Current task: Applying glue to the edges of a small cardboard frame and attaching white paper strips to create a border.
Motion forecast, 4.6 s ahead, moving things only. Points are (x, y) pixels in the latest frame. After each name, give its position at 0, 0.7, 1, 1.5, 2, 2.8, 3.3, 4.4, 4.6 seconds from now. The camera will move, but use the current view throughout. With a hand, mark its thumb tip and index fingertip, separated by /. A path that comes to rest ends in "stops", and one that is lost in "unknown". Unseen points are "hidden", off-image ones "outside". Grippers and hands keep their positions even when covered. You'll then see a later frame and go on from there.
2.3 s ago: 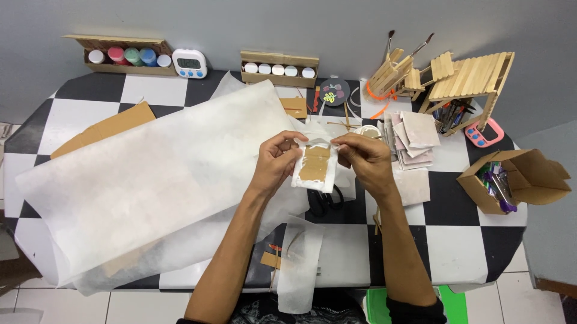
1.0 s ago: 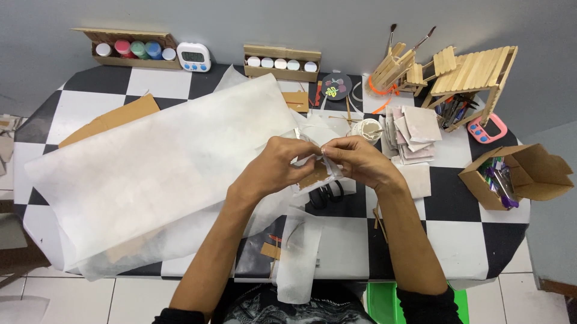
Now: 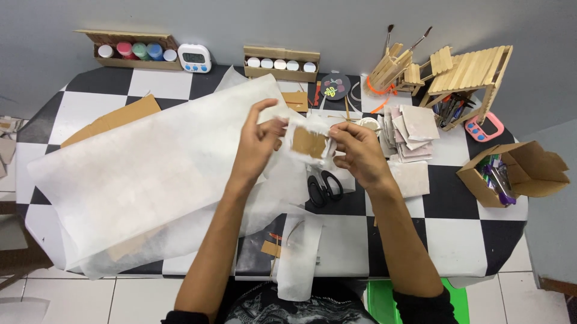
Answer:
small cardboard square with white paper border: (308, 143) (308, 116) (306, 116) (309, 120) (299, 121) (306, 118) (305, 118) (304, 120) (305, 123)
left hand: (280, 124)/(276, 101) (300, 147)/(301, 139) (292, 138)/(293, 137) (296, 137)/(288, 131) (286, 140)/(274, 127) (294, 138)/(289, 134) (296, 143)/(283, 133) (291, 138)/(281, 127) (294, 144)/(292, 133)

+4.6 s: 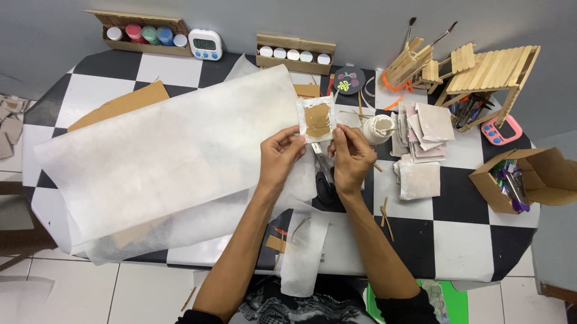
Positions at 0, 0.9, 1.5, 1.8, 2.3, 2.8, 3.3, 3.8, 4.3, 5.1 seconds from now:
small cardboard square with white paper border: (317, 119) (317, 119) (318, 116) (320, 118) (321, 118) (320, 120) (319, 119) (326, 128) (330, 128) (332, 136)
left hand: (305, 139)/(303, 128) (306, 139)/(304, 127) (317, 140)/(310, 128) (317, 140)/(311, 131) (318, 139)/(312, 130) (316, 140)/(312, 130) (313, 135)/(309, 117) (307, 137)/(304, 114) (316, 139)/(316, 136) (317, 138)/(323, 141)
right hand: (337, 129)/(335, 124) (341, 133)/(338, 124) (324, 135)/(342, 116) (329, 135)/(342, 120) (335, 131)/(342, 120) (346, 130)/(347, 119) (344, 131)/(340, 120) (344, 131)/(340, 129) (348, 129)/(343, 127) (348, 131)/(346, 130)

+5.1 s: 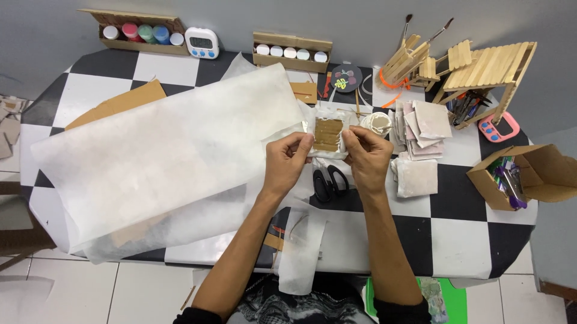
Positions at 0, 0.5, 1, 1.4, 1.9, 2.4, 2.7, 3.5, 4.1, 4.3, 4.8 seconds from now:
small cardboard square with white paper border: (328, 133) (320, 127) (325, 128) (325, 127) (324, 127) (331, 122) (332, 116) (325, 112) (325, 109) stops
left hand: (314, 136)/(319, 138) (304, 129)/(312, 138) (314, 141)/(315, 137) (314, 141)/(311, 125) (300, 137)/(301, 124) (301, 120)/(300, 115) (312, 134)/(318, 135) (322, 127)/(318, 125) (322, 125)/(319, 124) stops
right hand: (345, 128)/(343, 127) (352, 140)/(341, 125) (340, 136)/(340, 137) (339, 134)/(341, 132) (356, 132)/(340, 131) (346, 133)/(348, 130) (343, 132)/(346, 128) (331, 129)/(335, 126) (326, 123)/(325, 131) (325, 122)/(323, 126) (340, 121)/(336, 123)

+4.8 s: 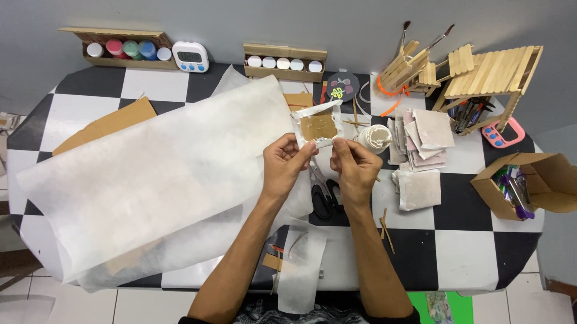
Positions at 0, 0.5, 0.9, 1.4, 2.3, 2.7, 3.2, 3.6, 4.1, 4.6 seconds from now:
small cardboard square with white paper border: (318, 126) (321, 128) (326, 135) (336, 141) (326, 167) (324, 169) (324, 167) (330, 171) (326, 168) (333, 175)
left hand: (317, 142)/(313, 140) (318, 145)/(315, 141) (317, 152)/(296, 120) (284, 140)/(296, 126) (309, 153)/(311, 149) (303, 151)/(307, 146) (308, 155)/(309, 154) (314, 158)/(316, 158) (307, 156)/(310, 155) (312, 159)/(318, 158)
right hand: (336, 139)/(332, 141) (348, 139)/(339, 139) (352, 142)/(350, 134) (361, 147)/(359, 141) (352, 145)/(345, 147) (345, 149)/(341, 146) (339, 147)/(336, 149) (330, 147)/(334, 148) (341, 145)/(337, 145) (357, 158)/(350, 152)

